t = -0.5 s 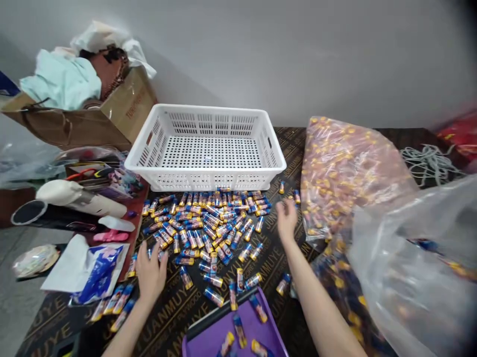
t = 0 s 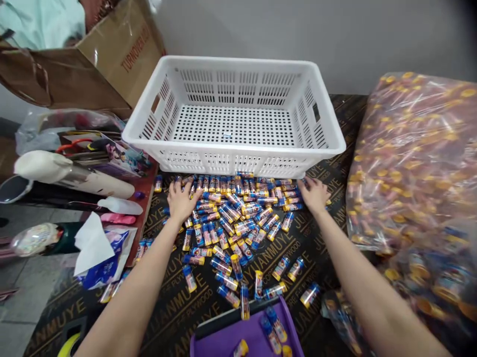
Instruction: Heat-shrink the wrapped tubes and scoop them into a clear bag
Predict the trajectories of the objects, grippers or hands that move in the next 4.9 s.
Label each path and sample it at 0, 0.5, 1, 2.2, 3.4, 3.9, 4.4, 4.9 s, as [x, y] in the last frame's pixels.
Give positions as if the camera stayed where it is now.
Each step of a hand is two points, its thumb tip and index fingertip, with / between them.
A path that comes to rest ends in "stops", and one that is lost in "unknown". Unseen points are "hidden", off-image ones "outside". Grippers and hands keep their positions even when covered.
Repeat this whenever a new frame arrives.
purple dustpan: [246, 335] [246, 335] [246, 335] outside hidden [288, 331] [248, 316] [248, 316]
clear plastic bag: [451, 263] [451, 263] [451, 263] [451, 263] outside outside stops
pile of blue and yellow wrapped tubes: [235, 223] [233, 274] [241, 323] outside [203, 272] [203, 272] [203, 272] [209, 268]
left hand: [199, 190]/[190, 180] [213, 247]/[211, 232] [245, 329]/[245, 306] unknown
right hand: [301, 181]/[305, 177] [247, 248]/[256, 233] outside unknown

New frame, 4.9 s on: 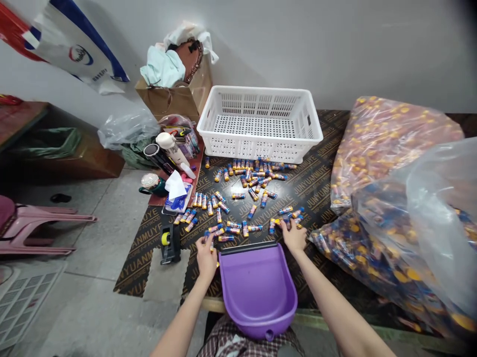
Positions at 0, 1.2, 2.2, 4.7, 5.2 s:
purple dustpan: [258, 290] [258, 290] [258, 290] hidden outside
pile of blue and yellow wrapped tubes: [242, 203] [245, 198] [234, 240] hidden [236, 200]
left hand: [212, 252]/[216, 237] [228, 168]/[223, 162] [261, 211]/[265, 211] unknown
right hand: [284, 222]/[292, 220] [304, 169]/[307, 167] [259, 236]/[257, 224] unknown

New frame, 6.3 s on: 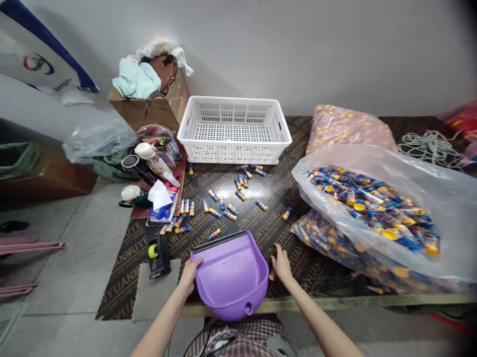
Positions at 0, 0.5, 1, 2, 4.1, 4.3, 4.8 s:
purple dustpan: [230, 276] [259, 267] stops
pile of blue and yellow wrapped tubes: [224, 203] [224, 203] [220, 200] [217, 200] [253, 257] stops
left hand: [204, 260]/[204, 256] [223, 270]/[222, 264] [218, 266]/[216, 267] [213, 199]/[207, 190] unknown
right hand: [276, 253]/[277, 243] [254, 237]/[253, 231] [249, 207]/[247, 201] [235, 173]/[239, 168] [271, 218]/[269, 205] [266, 189]/[275, 184] [238, 199]/[237, 193]

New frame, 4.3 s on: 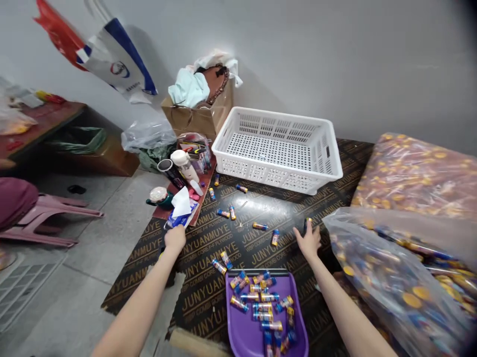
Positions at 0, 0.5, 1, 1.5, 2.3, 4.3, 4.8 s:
purple dustpan: [265, 313] [265, 313] [265, 313] [265, 313] [265, 313] hidden [239, 296]
clear plastic bag: [410, 268] [410, 268] [410, 268] [410, 268] [410, 268] [417, 293] [383, 272]
pile of blue and yellow wrapped tubes: [262, 302] [262, 302] [262, 302] [262, 302] hidden hidden [254, 295]
left hand: [183, 231]/[185, 232] [182, 231]/[183, 228] [179, 237]/[180, 236] [213, 257]/[223, 253] [212, 207]/[213, 197] unknown
right hand: [295, 227]/[308, 222] [259, 227]/[259, 219] [259, 258]/[257, 240] [240, 193]/[238, 189] [216, 180]/[214, 180] [414, 246]/[423, 235] [458, 245]/[450, 244]

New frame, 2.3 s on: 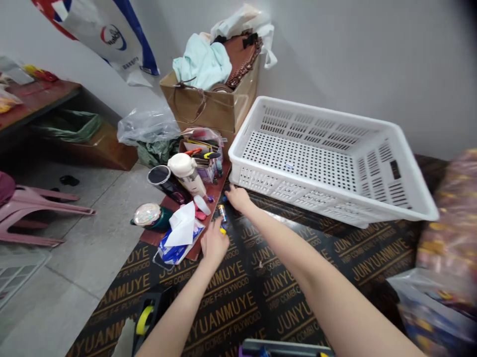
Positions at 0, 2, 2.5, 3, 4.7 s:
purple dustpan: [285, 350] hidden outside [445, 327] [262, 323]
clear plastic bag: [440, 307] [437, 332] [395, 300] [403, 294] [395, 315]
right hand: [230, 195]/[227, 193] outside outside unknown

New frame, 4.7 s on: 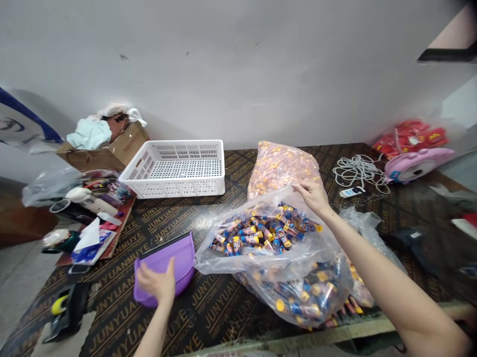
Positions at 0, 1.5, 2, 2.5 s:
clear plastic bag: [265, 236] hidden hidden outside

